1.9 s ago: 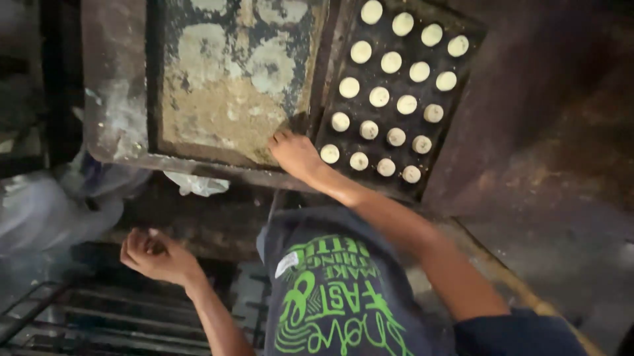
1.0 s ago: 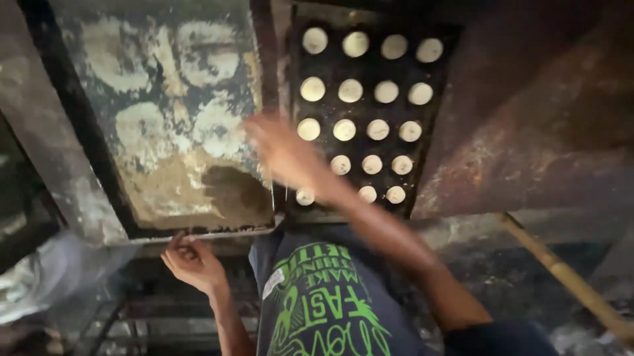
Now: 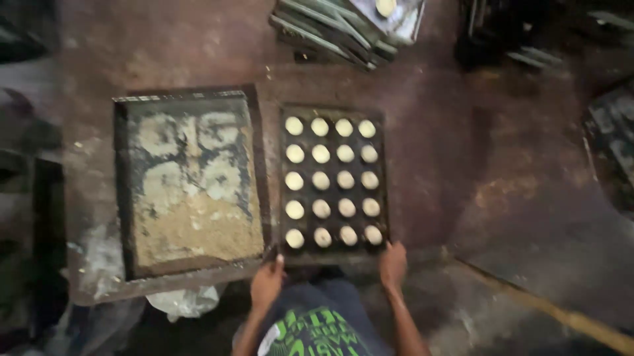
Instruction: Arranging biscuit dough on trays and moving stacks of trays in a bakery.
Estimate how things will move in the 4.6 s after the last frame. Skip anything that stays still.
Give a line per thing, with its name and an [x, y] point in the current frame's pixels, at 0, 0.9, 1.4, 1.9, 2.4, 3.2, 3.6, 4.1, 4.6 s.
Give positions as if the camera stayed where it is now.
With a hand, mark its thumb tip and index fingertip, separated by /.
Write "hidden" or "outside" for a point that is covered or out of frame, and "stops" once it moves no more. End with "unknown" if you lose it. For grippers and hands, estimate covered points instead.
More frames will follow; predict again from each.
dark baking tray of biscuit dough: [333, 183] [379, 172] outside outside outside outside outside outside outside
left hand: [281, 258]/[281, 274] [300, 203]/[293, 210] outside outside outside outside outside [289, 46]/[283, 43] unknown
right hand: [389, 242]/[391, 248] [424, 250]/[423, 244] [453, 19]/[441, 43] [440, 5]/[431, 32] outside outside outside outside/[415, 24] [374, 139]/[374, 134]

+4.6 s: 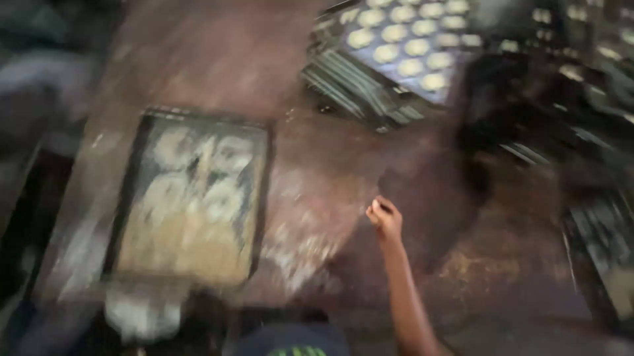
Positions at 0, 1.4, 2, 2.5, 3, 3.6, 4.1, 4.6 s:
grey metal baking tray of biscuit dough: hidden outside outside outside [347, 341] [355, 278] [351, 296] [351, 296]
right hand: [375, 204]/[375, 199] outside outside [81, 285]/[104, 283] outside [395, 352]/[392, 355] [254, 321]/[250, 308] [330, 351]/[333, 346]

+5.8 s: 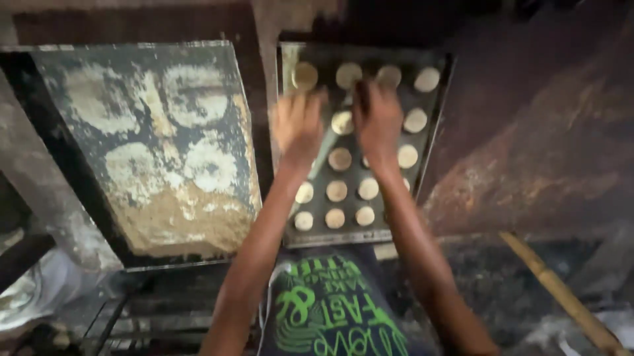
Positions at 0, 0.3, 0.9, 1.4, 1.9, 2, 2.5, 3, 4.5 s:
grey metal baking tray of biscuit dough: [359, 148] [359, 148] [359, 148] [359, 148] [359, 148] [359, 148] [359, 148] [359, 148] [368, 193]
left hand: [309, 111]/[315, 91] [262, 168]/[262, 158] [262, 259]/[266, 250] [376, 238]/[381, 235] [379, 186]/[382, 181] [382, 173]/[383, 169] [390, 129]/[395, 112] [161, 290]/[114, 323] [317, 278]/[310, 265]
right hand: [354, 97]/[358, 85] [286, 178]/[281, 166] [283, 255]/[279, 244] [413, 229]/[418, 226] [406, 173]/[411, 171] [406, 168]/[412, 166] [444, 123]/[453, 106] [244, 265]/[239, 259] [424, 224]/[428, 217]

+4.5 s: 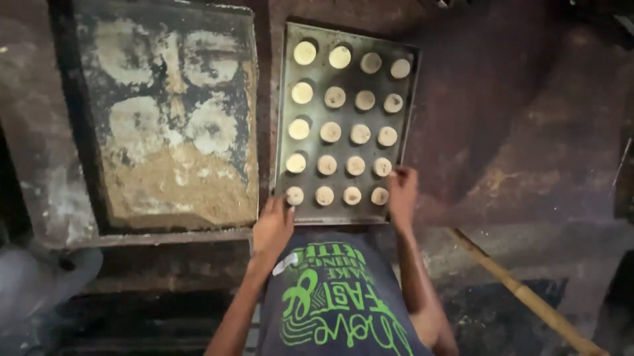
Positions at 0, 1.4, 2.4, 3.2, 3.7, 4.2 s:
grey metal baking tray of biscuit dough: [345, 129] [408, 39] outside outside outside outside
left hand: [293, 211]/[287, 200] [263, 78]/[253, 76] outside unknown
right hand: [390, 177]/[395, 174] [443, 176]/[420, 178] outside outside [380, 67]/[374, 73] [365, 138]/[363, 138]

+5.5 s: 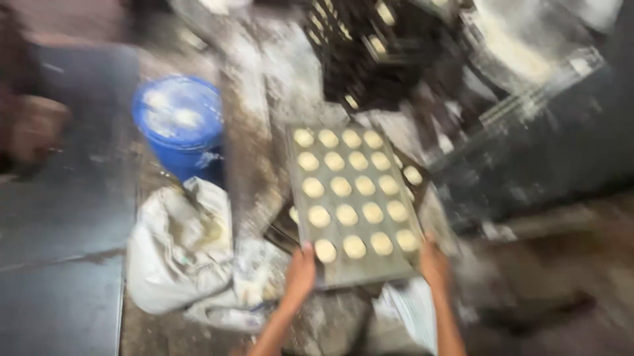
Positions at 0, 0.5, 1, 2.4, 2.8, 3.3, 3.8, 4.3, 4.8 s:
grey metal baking tray of biscuit dough: [354, 203] [376, 244] outside outside stops
left hand: [310, 247]/[309, 256] [284, 265]/[283, 269] unknown

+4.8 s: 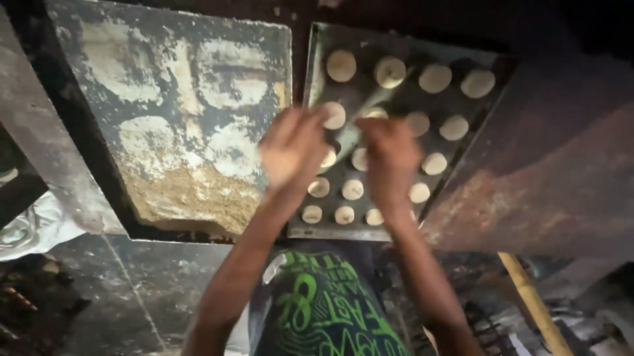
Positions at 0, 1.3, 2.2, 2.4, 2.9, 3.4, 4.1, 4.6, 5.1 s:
grey metal baking tray of biscuit dough: [384, 146] [384, 146] [384, 146] [384, 146] [384, 146] [384, 146] [384, 146] [384, 146] [362, 160]
left hand: [314, 119]/[322, 105] [337, 253]/[341, 250] [387, 170]/[394, 164] [393, 138]/[400, 131] [419, 109]/[432, 97] [258, 205]/[256, 201] [318, 83]/[320, 76] [298, 125]/[300, 120] [252, 222]/[242, 223]
right hand: [366, 137]/[356, 121] [389, 259]/[395, 254] [430, 172]/[432, 162] [443, 138]/[446, 129] [478, 99]/[477, 94] [340, 81]/[340, 65] [433, 281]/[436, 273] [435, 254]/[435, 247] [395, 251]/[399, 246]

